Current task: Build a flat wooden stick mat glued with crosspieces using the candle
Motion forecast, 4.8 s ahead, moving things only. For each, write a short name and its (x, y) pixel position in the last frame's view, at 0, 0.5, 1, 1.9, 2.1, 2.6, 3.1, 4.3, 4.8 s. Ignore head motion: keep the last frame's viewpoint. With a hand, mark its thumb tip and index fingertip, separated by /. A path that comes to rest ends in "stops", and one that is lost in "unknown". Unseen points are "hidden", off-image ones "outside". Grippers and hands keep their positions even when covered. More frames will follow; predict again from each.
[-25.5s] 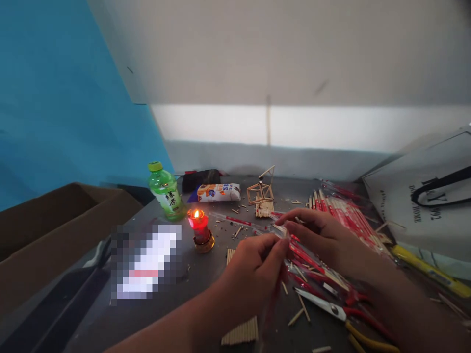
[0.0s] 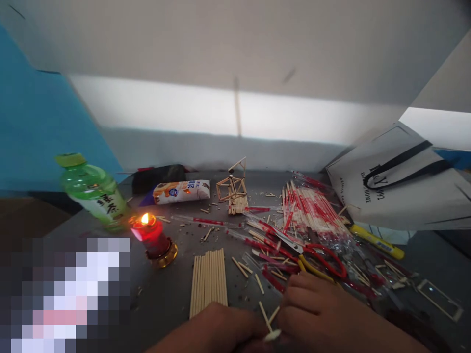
long wooden stick: (273, 336) (251, 303) (228, 267) (228, 217) (225, 220) (223, 223) stops

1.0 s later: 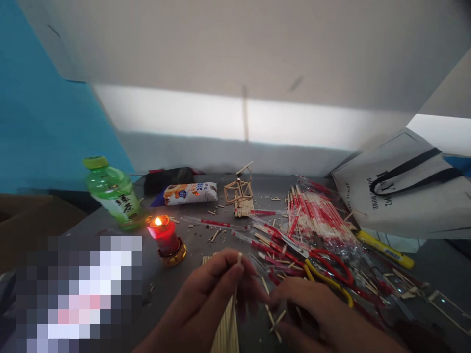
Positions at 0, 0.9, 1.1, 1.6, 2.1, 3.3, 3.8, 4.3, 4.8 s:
long wooden stick: (239, 267) (236, 219) (233, 222) (231, 225) stops
left hand: (247, 264)/(259, 284) (217, 274)/(224, 249) (214, 285)/(233, 265) (212, 293)/(235, 273) (216, 291)/(236, 272) (216, 292)/(237, 268) (220, 293)/(238, 271) (219, 292)/(237, 271) (215, 280)/(231, 267)

